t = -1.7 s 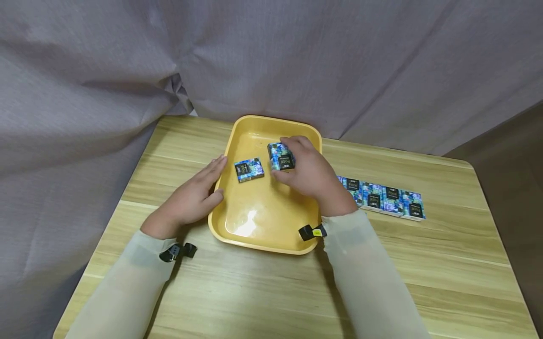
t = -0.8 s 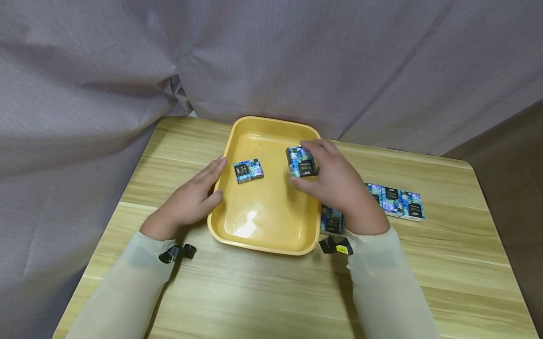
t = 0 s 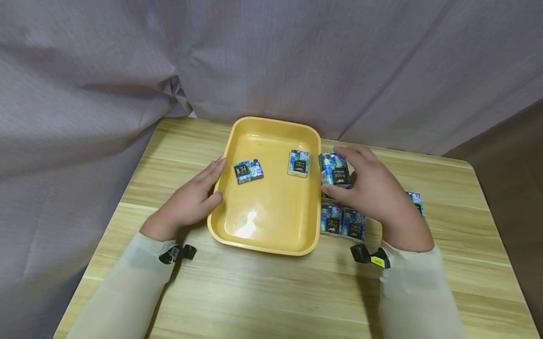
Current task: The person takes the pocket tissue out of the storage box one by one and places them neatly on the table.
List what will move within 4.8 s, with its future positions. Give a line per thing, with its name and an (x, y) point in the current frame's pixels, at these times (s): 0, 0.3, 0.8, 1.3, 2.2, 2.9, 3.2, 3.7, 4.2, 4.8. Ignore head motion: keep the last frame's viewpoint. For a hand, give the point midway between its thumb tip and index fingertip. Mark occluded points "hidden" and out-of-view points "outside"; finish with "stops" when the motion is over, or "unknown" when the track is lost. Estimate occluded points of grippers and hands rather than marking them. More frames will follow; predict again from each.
blue floral pocket tissue pack: hidden (344, 175) (364, 188) (377, 204) (383, 225) (380, 228) stops

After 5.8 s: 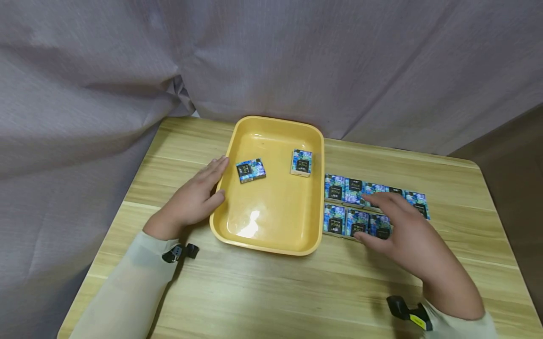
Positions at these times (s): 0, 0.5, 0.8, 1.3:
right hand: (367, 215) (345, 197) (337, 184) unknown

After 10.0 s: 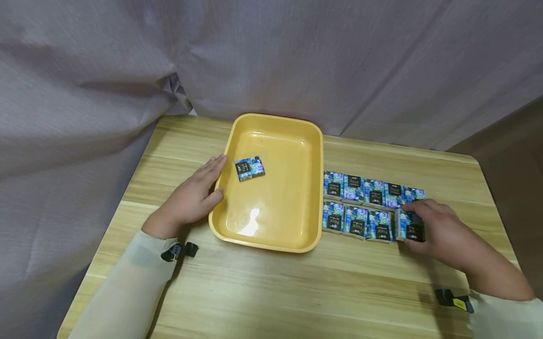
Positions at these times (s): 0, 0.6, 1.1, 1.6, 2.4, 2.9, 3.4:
right hand: (409, 225) (402, 226) (400, 228) (400, 228) (398, 227) (384, 220) (364, 213)

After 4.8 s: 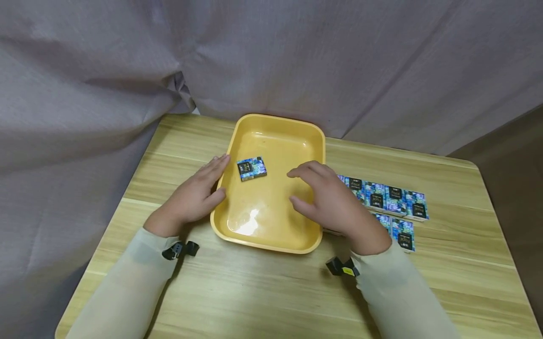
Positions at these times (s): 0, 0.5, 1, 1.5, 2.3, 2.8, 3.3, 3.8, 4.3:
right hand: (297, 187) (284, 177) (272, 168) (264, 164) (255, 168) (253, 169) (254, 171) (256, 173) unknown

